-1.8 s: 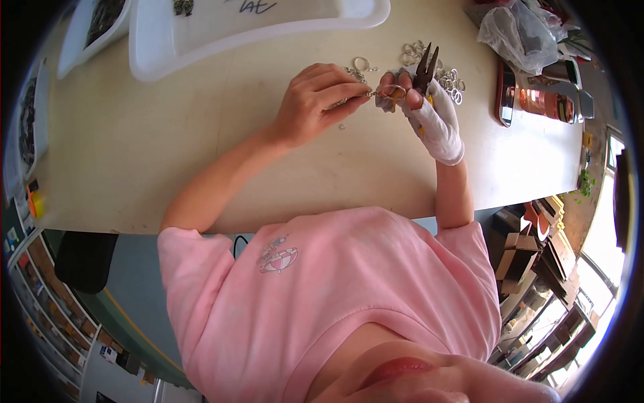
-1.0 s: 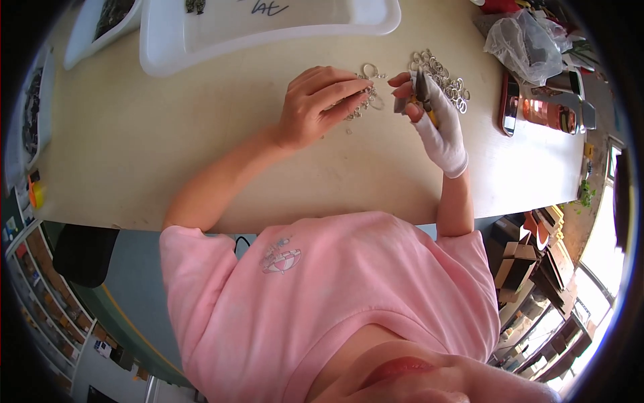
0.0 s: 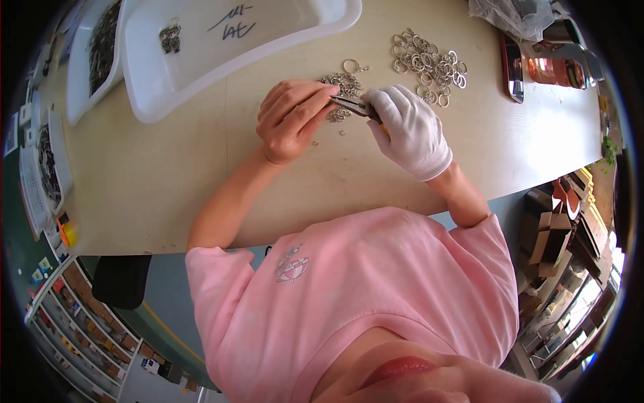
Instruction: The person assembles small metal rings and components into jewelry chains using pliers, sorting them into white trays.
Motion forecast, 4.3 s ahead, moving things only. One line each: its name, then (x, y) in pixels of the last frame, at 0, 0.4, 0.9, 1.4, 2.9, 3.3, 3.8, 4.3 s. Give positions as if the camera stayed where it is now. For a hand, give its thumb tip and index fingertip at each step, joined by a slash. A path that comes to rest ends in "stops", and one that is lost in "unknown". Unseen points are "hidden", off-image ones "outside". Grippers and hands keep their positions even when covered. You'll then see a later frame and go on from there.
yellow-handled pliers: (366, 110) (372, 101) (361, 90) (351, 131) (366, 75) stops
white tray with black writing: (233, 26) (233, 26) (233, 26) (233, 26) (132, 190) (134, 175) stops
white tray full of dark charms: (101, 48) (101, 48) (101, 48) (101, 48) (101, 48) (101, 48) (119, 26) (171, 9)
dark figure charm: (328, 98) (327, 95) (206, 110) (131, 133) stops
left hand: (338, 102)/(334, 88) (344, 99)/(337, 71) (226, 84)/(224, 77) (107, 69)/(105, 70) (126, 256)/(123, 243) (56, 168)/(68, 169) (90, 88)/(83, 81) (105, 33)/(103, 10)
right hand: (373, 115)/(370, 100) (378, 103)/(373, 86) (351, 97)/(358, 83) (355, 137)/(353, 122) (358, 85)/(357, 75) (362, 84)/(364, 71) stops

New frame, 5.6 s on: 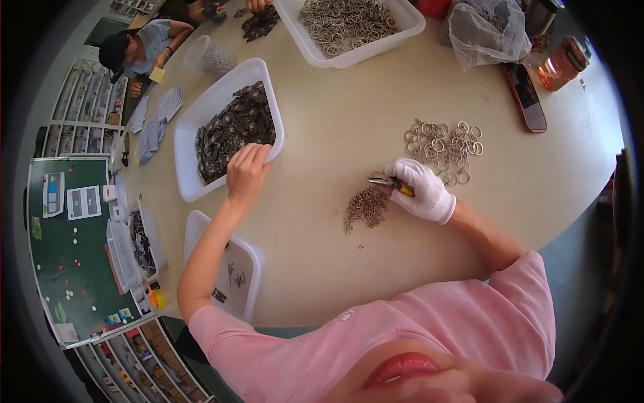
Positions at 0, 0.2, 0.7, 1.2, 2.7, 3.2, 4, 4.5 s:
yellow-handled pliers: (393, 182) (390, 186) (394, 179) (390, 167) (434, 157) (439, 170) (421, 199) (419, 142)
white tray with black writing: (229, 270) (229, 270) (229, 270) (238, 231) (213, 236) stops
white tray full of dark charms: (231, 129) (239, 112) (242, 95) stops
pile of small metal jump rings: (367, 207) (367, 207) (367, 207) (367, 207) (386, 187) (377, 213) stops
pile of silver key rings: (444, 147) (444, 147) (444, 147) (444, 147) (451, 179) (461, 156) stops
left hand: (274, 155)/(269, 143) (286, 123)/(279, 120) (285, 215)/(254, 189) (283, 237)/(278, 233) (406, 199)/(404, 175) (324, 230)/(326, 224) (386, 243)/(362, 210) (296, 243)/(279, 236)
right hand: (391, 194)/(388, 178) (390, 196)/(387, 183) (386, 186)/(388, 174) (383, 178)/(382, 167) (429, 162)/(423, 150) (430, 177)/(431, 166) (422, 203)/(417, 193) (408, 151)/(403, 144)

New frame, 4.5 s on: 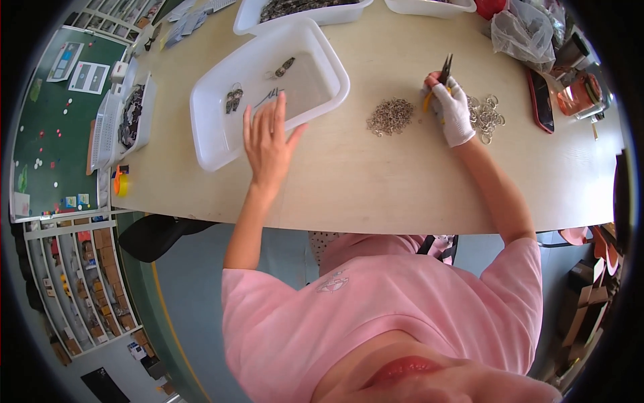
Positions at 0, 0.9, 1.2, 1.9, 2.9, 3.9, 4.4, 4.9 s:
yellow-handled pliers: (444, 78) (440, 116) (439, 119) (432, 119) (427, 112) (439, 112) (439, 119) (440, 112)
bunch of dark figure charms: hidden hidden hidden (275, 17) (325, 96) (320, 97) stops
dark figure charm: hidden hidden hidden hidden hidden (337, 61) (391, 116) (404, 120)
left hand: (300, 124)/(291, 100) (295, 6)/outside (300, 15)/(262, 12) (287, 13)/(270, 9) (326, 94)/(316, 82) (347, 63)/(341, 52) (392, 112)/(398, 109) (399, 118)/(404, 115)
right hand: (433, 80)/(429, 76) (434, 119)/(437, 109) (436, 124)/(438, 110) (431, 127)/(431, 111) (423, 119)/(423, 110) (429, 120)/(429, 110) (427, 127)/(425, 109) (433, 128)/(427, 110)

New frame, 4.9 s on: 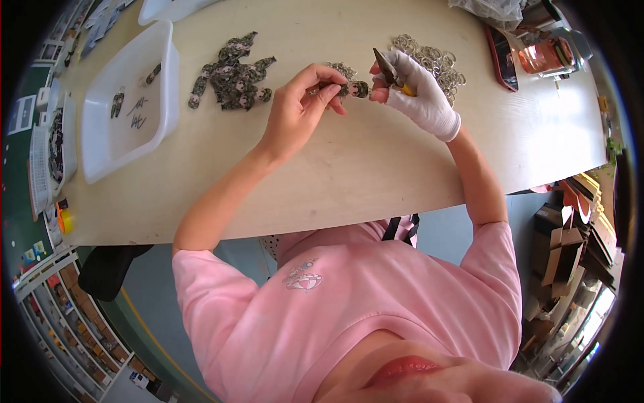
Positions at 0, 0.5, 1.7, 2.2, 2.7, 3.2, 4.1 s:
yellow-handled pliers: (389, 75) (376, 96) (387, 68) (391, 64) (401, 73) (395, 70) (401, 94)
dark figure charm: (344, 89) (344, 115) (342, 110) (343, 113) (341, 111) (343, 113) (316, 93)
silver key ring with chain: hidden hidden (365, 83) (368, 83) (368, 81) (366, 83) (334, 99)
left hand: (337, 87)/(343, 83) (354, 121)/(358, 100) (353, 110)/(352, 103) (359, 110)/(358, 101) (351, 106)/(355, 95) (357, 110)/(355, 101) (331, 87)/(335, 74)
right hand: (381, 94)/(372, 74) (372, 111)/(360, 99) (375, 76)/(367, 82) (379, 76)/(373, 77) (375, 82)/(372, 77) (371, 83)/(370, 81) (400, 113)/(376, 98)

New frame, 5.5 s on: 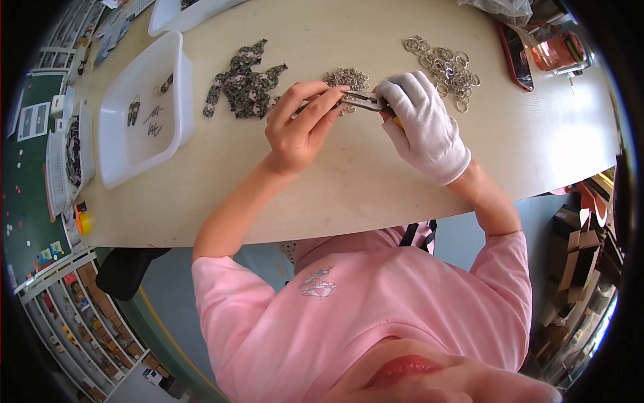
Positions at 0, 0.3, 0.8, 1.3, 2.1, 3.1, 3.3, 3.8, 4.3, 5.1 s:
yellow-handled pliers: (378, 105) (378, 107) (380, 116) (379, 115) (405, 84) (392, 79) (394, 96) (399, 93) (393, 115) (391, 118)
dark figure charm: (314, 103) (315, 104) (317, 107) (315, 108) (210, 33) hidden hidden hidden hidden hidden
dark figure charm: hidden hidden hidden hidden hidden (293, 56) (339, 106) (369, 139) (359, 126) (357, 133)
silver key ring with chain: hidden hidden (343, 117) (338, 112) (270, 32) hidden hidden hidden hidden hidden
left hand: (339, 101)/(344, 86) (339, 101)/(343, 84) (340, 107)/(347, 94) (328, 102)/(344, 89) (222, 38)/(217, 24) (310, 60)/(303, 59) (337, 81)/(332, 76) (368, 153)/(375, 132) (373, 132)/(370, 120) (375, 143)/(373, 127)
right hand: (388, 118)/(380, 92) (387, 122)/(383, 99) (389, 127)/(393, 109) (388, 126)/(395, 110) (403, 90)/(407, 78) (387, 86)/(387, 77) (384, 106)/(377, 96) (391, 104)/(379, 83) (388, 128)/(378, 99) (387, 135)/(376, 106)

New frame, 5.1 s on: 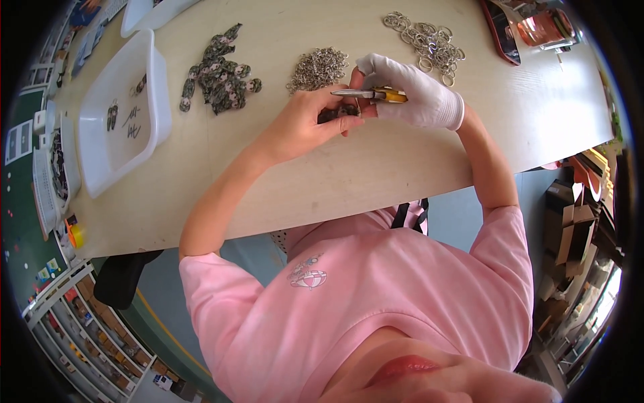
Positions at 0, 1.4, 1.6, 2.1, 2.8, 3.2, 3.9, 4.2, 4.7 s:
yellow-handled pliers: (373, 95) (408, 12) (391, 32) (384, 41) (385, 62) (364, 83) (362, 97) (362, 97) (387, 49)
dark figure charm: (338, 113) (330, 93) (332, 95) (323, 93) (309, 89) (303, 91) (296, 98) (292, 101) (199, 52)
silver key ring with chain: hidden (392, 23) (373, 52) (365, 62) (326, 102) (330, 101) (332, 109) (331, 105) (265, 49)
left hand: (358, 122)/(355, 106) (345, 88)/(344, 79) (349, 90)/(348, 81) unknown
right hand: (370, 112)/(357, 83) (401, 26)/(397, 27) (384, 46)/(379, 50) (373, 53)/(369, 57) (377, 73)/(377, 51) (368, 95)/(361, 70) (374, 97)/(370, 79) (374, 104)/(375, 87) (376, 61)/(384, 48)

